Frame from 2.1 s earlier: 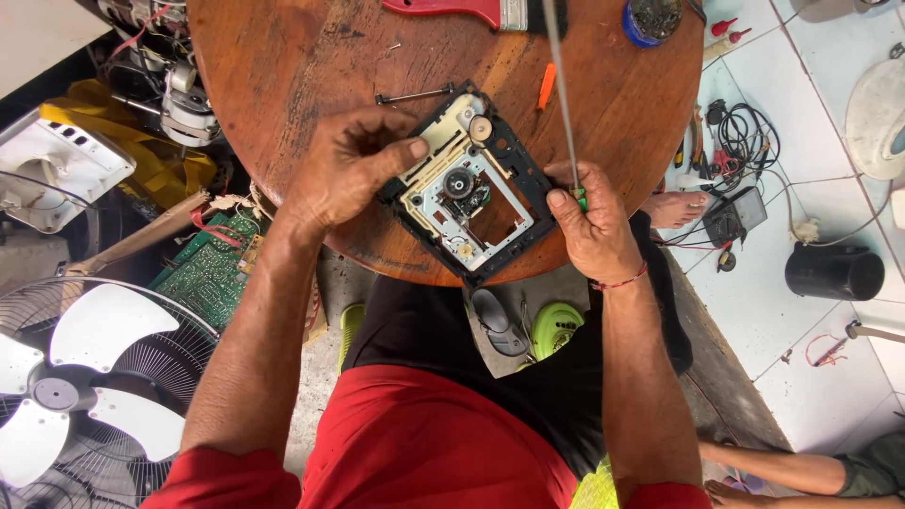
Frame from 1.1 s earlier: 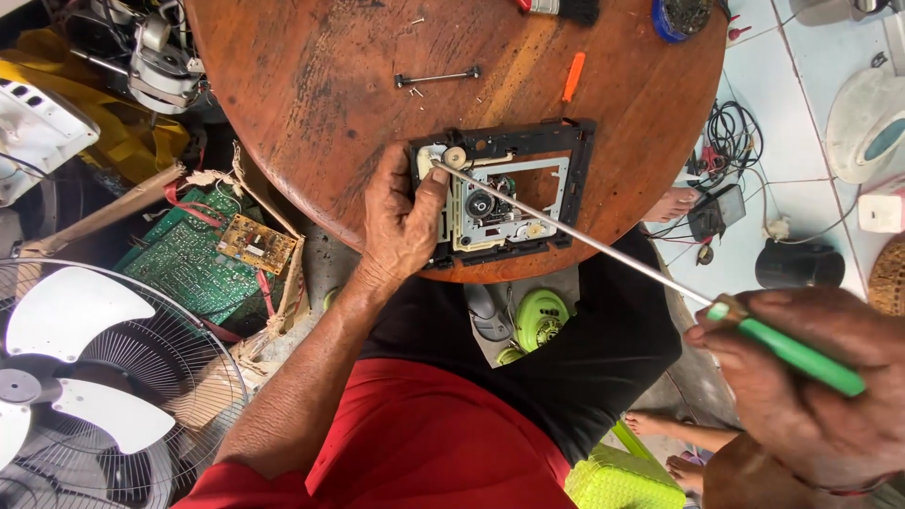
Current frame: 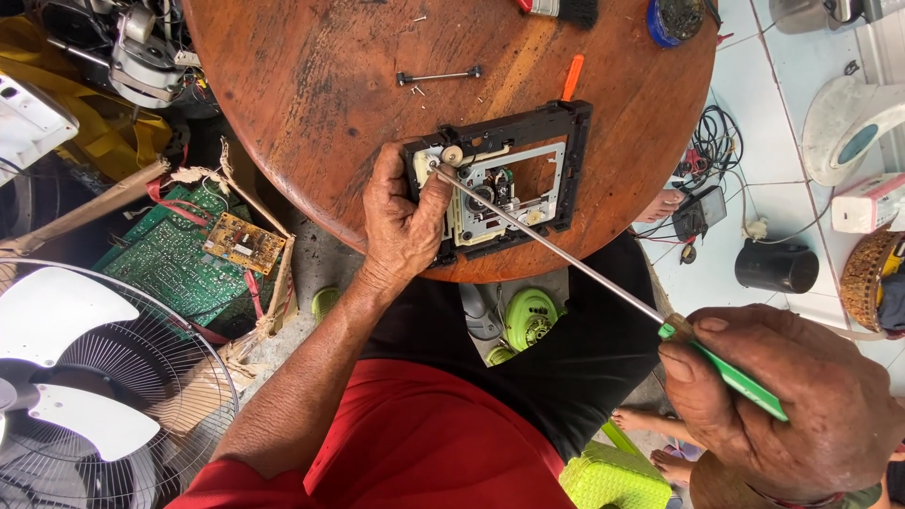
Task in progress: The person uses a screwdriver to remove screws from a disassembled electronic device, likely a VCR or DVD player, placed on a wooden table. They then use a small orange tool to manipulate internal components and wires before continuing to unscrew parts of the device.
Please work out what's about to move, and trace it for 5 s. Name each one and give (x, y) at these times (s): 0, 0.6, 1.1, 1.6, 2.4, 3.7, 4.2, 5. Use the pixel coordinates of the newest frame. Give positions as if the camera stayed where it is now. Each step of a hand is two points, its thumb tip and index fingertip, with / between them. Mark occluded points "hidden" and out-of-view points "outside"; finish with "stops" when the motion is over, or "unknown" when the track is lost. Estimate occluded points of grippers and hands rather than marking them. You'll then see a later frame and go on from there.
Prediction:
black DVD drive mechanism: (498, 182) (496, 181) (494, 172) (490, 173) (486, 98) (502, 84) (500, 82) (493, 85)
long green-handled screwdriver: (615, 288) (613, 291) (575, 294) (579, 282) (585, 278) (577, 264) stops
left hand: (444, 167)/(434, 154) (447, 165)/(436, 155) (442, 165)/(434, 159) (440, 164)/(432, 161) (435, 141)/(417, 120) (444, 133)/(424, 103) (443, 132)/(426, 100) (438, 134)/(416, 101)
right hand: (672, 342)/(703, 323) (668, 363)/(686, 329) (620, 369)/(645, 319) (603, 368)/(641, 311) (704, 380)/(698, 329) (640, 329)/(647, 313) (639, 323)/(655, 307) (634, 326)/(647, 313)

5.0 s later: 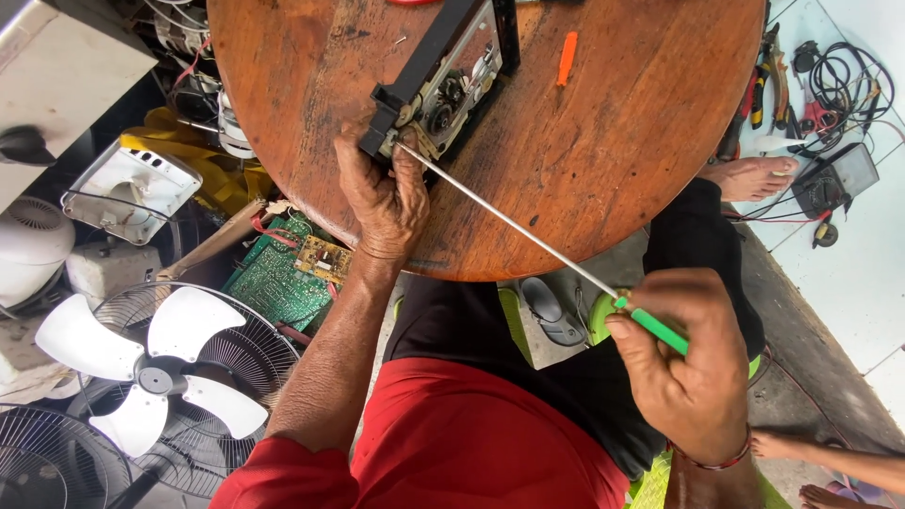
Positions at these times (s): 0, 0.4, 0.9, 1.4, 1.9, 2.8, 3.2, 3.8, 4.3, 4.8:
black DVD drive mechanism: (444, 85) (439, 82) (458, 81) (463, 83) (460, 82) (464, 91) (465, 90) (453, 87) (445, 95) (441, 104)
long green-handled screwdriver: (546, 247) (538, 239) (555, 251) (555, 224) (558, 233) (566, 233) (562, 228) (540, 229) (505, 222) (527, 227)
left hand: (400, 141)/(372, 115) (398, 141)/(363, 114) (414, 144)/(400, 126) (428, 149)/(403, 129) (426, 146)/(400, 125) (429, 156)/(411, 134) (435, 154)/(414, 132) (377, 138)/(382, 101) (325, 121)/(356, 94) (387, 140)/(365, 108)
right hand: (622, 315)/(635, 301) (619, 306)/(634, 269) (588, 273)/(576, 250) (564, 233)/(571, 236) (541, 229)/(543, 224) (530, 201)/(537, 229) (516, 198)/(517, 200) (494, 203)/(494, 187) (471, 199)/(468, 174) (486, 188)/(462, 190)

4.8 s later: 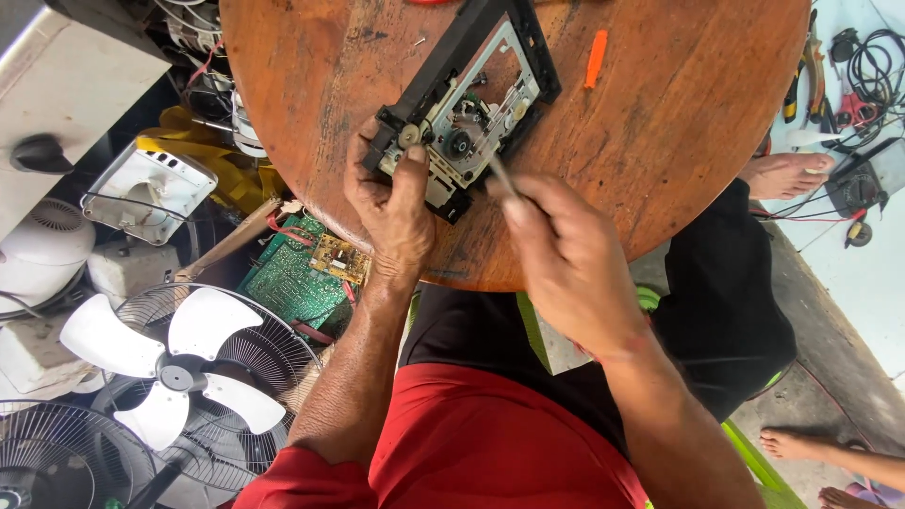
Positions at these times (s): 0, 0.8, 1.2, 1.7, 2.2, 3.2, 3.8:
black DVD drive mechanism: (467, 110) (459, 120) (440, 115) (428, 111) (441, 116) (451, 112) (449, 114)
long green-handled screwdriver: (559, 247) (501, 325) (506, 316) (489, 311) (511, 295) (472, 153) (480, 147)
left hand: (410, 148)/(386, 114) (338, 159)/(370, 108) (338, 164)/(368, 133) (351, 174)/(361, 153) (316, 180)/(374, 141) (330, 205)/(405, 159) (336, 200)/(402, 158)
right hand: (516, 206)/(490, 207) (513, 368)/(503, 319) (531, 367)/(513, 316) (503, 358)/(496, 314) (562, 377)/(562, 334) (426, 200)/(435, 183) (452, 218)/(456, 211)

